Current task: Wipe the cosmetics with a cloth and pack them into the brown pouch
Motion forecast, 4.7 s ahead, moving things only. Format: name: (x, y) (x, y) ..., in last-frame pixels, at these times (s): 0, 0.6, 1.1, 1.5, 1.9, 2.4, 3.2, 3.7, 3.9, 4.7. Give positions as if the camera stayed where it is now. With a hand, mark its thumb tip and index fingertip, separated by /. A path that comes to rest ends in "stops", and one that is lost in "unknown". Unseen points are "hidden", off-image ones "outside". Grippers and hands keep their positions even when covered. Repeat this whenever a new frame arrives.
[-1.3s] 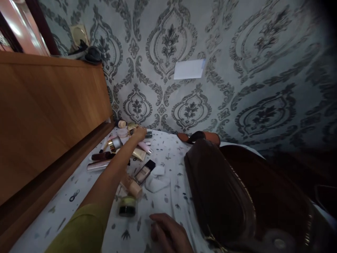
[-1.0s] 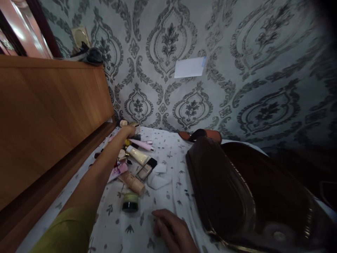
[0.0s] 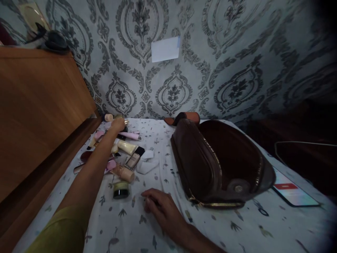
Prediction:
square gold compact with black disc: (125, 123) (131, 124) (146, 181) (136, 187) (138, 187) (138, 186) (139, 188) (137, 191) stops
beige cosmetic tube: (124, 173) (124, 173) (124, 173) (124, 173) (124, 173) (124, 173) (124, 173) (113, 171) (114, 174) (122, 176)
short lilac tube: (110, 166) (110, 166) (110, 166) (110, 166) (110, 166) (110, 166) (110, 166) (81, 206) (65, 234) (65, 234)
long metallic pink and red lip gloss: (94, 163) (94, 163) (94, 163) (94, 163) (94, 163) (94, 163) (94, 163) (74, 173) (65, 177) (79, 172)
small silver and gold jar: (101, 140) (101, 140) (101, 140) (97, 140) (92, 140) (88, 140) (92, 143) (95, 144) stops
left hand: (127, 126)/(125, 122) (129, 125)/(126, 124) (138, 190)/(143, 179) (108, 148)/(105, 137) (100, 136)/(98, 126) (92, 144)/(92, 135) (103, 148)/(105, 146) (89, 185)/(97, 173) (99, 174)/(105, 170) (128, 159)/(129, 155)
right hand: (147, 198)/(141, 199) (147, 198)/(141, 197) (155, 177)/(149, 178) (145, 182)/(146, 177) (143, 186)/(145, 175) (144, 186)/(146, 173) (143, 187)/(145, 175) (142, 190)/(145, 178) (142, 189)/(145, 179) (144, 189)/(148, 177)

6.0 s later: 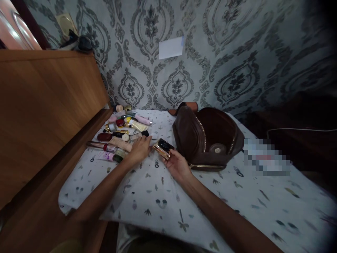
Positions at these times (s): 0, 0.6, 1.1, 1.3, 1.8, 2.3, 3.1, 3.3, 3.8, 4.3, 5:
square gold compact with black disc: (163, 148) (159, 149) (162, 151) (161, 151) (165, 152) (165, 152) (165, 153) (162, 154) (161, 154) (159, 158) (162, 149)
small white cloth: (153, 140) (147, 142) (144, 143) (147, 147) (154, 148) (152, 151) (150, 149) stops
left hand: (150, 146)/(153, 139) (147, 139)/(149, 139) (144, 142)/(142, 138) (148, 144)/(149, 139) (159, 156)/(157, 139) (159, 152)/(157, 149) (155, 149)/(155, 145) (152, 144)/(152, 142) (152, 146)/(154, 144) (153, 147)/(155, 145) (156, 148)/(153, 143)
right hand: (168, 149)/(170, 148) (165, 150)/(166, 145) (167, 149)/(169, 148) (165, 149)/(166, 145) (166, 149)/(166, 145) (166, 148)/(167, 147) (165, 149)/(165, 148) (164, 150)/(165, 146) (165, 150)/(167, 148) (162, 153)/(162, 148) (166, 150)/(164, 147)

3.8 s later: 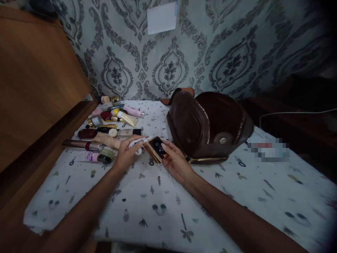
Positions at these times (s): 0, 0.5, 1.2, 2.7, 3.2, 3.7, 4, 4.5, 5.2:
square gold compact with black disc: (156, 150) (154, 155) (156, 144) (155, 156) (151, 148) (151, 148) (149, 151) (157, 156) (152, 149)
small white cloth: (137, 145) (139, 145) (139, 145) (146, 151) (137, 143) (137, 142) (136, 141) (152, 153) (139, 141)
left hand: (144, 141)/(146, 138) (145, 142)/(147, 139) (149, 143)/(145, 137) (150, 150)/(159, 144) (143, 139)/(146, 136) (142, 139)/(145, 133) (141, 139)/(146, 133) (152, 154)/(160, 145) (144, 140)/(147, 133)
right hand: (161, 144)/(162, 142) (157, 149)/(156, 143) (161, 144)/(159, 141) (148, 162)/(149, 151) (153, 154)/(153, 147) (155, 151)/(152, 143) (151, 156)/(147, 145) (151, 158)/(151, 157) (158, 147)/(153, 144)

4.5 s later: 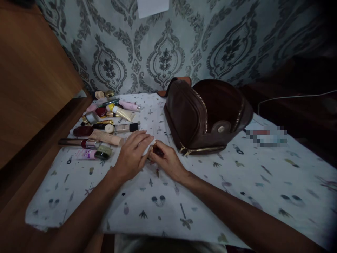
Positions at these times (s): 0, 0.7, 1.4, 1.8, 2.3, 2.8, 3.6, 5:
square gold compact with black disc: (154, 149) (149, 143) (152, 141) (156, 146) (157, 147) (157, 150) (155, 140) (158, 138)
small white cloth: (149, 147) (135, 136) (139, 138) (145, 140) (140, 139) (144, 142) (157, 149) (157, 153)
left hand: (149, 148)/(156, 138) (139, 134)/(143, 126) (143, 137)/(146, 129) (147, 140)/(152, 131) (143, 136)/(150, 131) (146, 142)/(153, 133) (153, 151)/(164, 139) (148, 150)/(159, 151)
right hand: (148, 152)/(148, 151) (154, 140)/(150, 138) (160, 131)/(147, 141) (165, 132)/(144, 147) (160, 132)/(149, 143) (157, 135)/(153, 143) (162, 131)/(151, 147) (164, 132)/(157, 136)

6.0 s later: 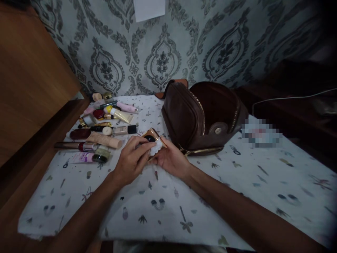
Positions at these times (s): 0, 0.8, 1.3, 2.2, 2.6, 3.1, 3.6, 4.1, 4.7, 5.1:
small white cloth: (156, 148) (150, 140) (156, 144) (148, 137) (143, 133) (150, 138) (157, 148) (141, 133) (153, 147) (143, 135)
left hand: (148, 150)/(157, 144) (142, 143)/(150, 136) (147, 149)/(157, 143) (141, 143)/(148, 136) (137, 140)/(143, 132) (143, 145)/(151, 137) (150, 152)/(160, 147) (136, 139)/(142, 133) (147, 150)/(155, 146) (137, 140)/(144, 134)
right hand: (158, 136)/(150, 142) (159, 134)/(154, 135) (167, 129)/(158, 131) (164, 131)/(148, 138) (157, 136)/(142, 149) (153, 140)/(142, 152) (159, 135)/(143, 147) (157, 136)/(140, 153) (167, 130)/(146, 140) (163, 133)/(145, 140)

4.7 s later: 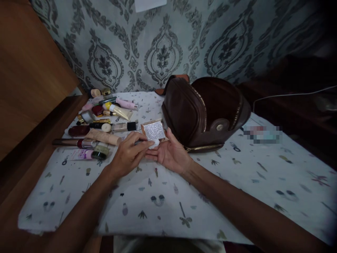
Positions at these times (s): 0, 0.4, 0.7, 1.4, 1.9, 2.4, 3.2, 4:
square gold compact with black disc: (154, 132) (154, 136) (153, 136) (155, 133) (153, 135) (153, 141) (150, 142) (154, 133)
small white cloth: (153, 144) (143, 132) (133, 136) (139, 137) (138, 141) (142, 144) (135, 138) (141, 140)
left hand: (147, 147)/(155, 143) (137, 136)/(144, 131) (136, 133)/(139, 127) (141, 137)/(144, 130) (143, 138)/(145, 132) (147, 142)/(149, 136) (139, 135)/(139, 134) (147, 141)/(145, 137)
right hand: (167, 127)/(146, 137) (163, 130)/(145, 137) (160, 129)/(148, 136) (159, 131)/(152, 133) (157, 133)/(155, 136) (150, 147)/(151, 133) (154, 149)/(147, 139) (150, 150)/(158, 120)

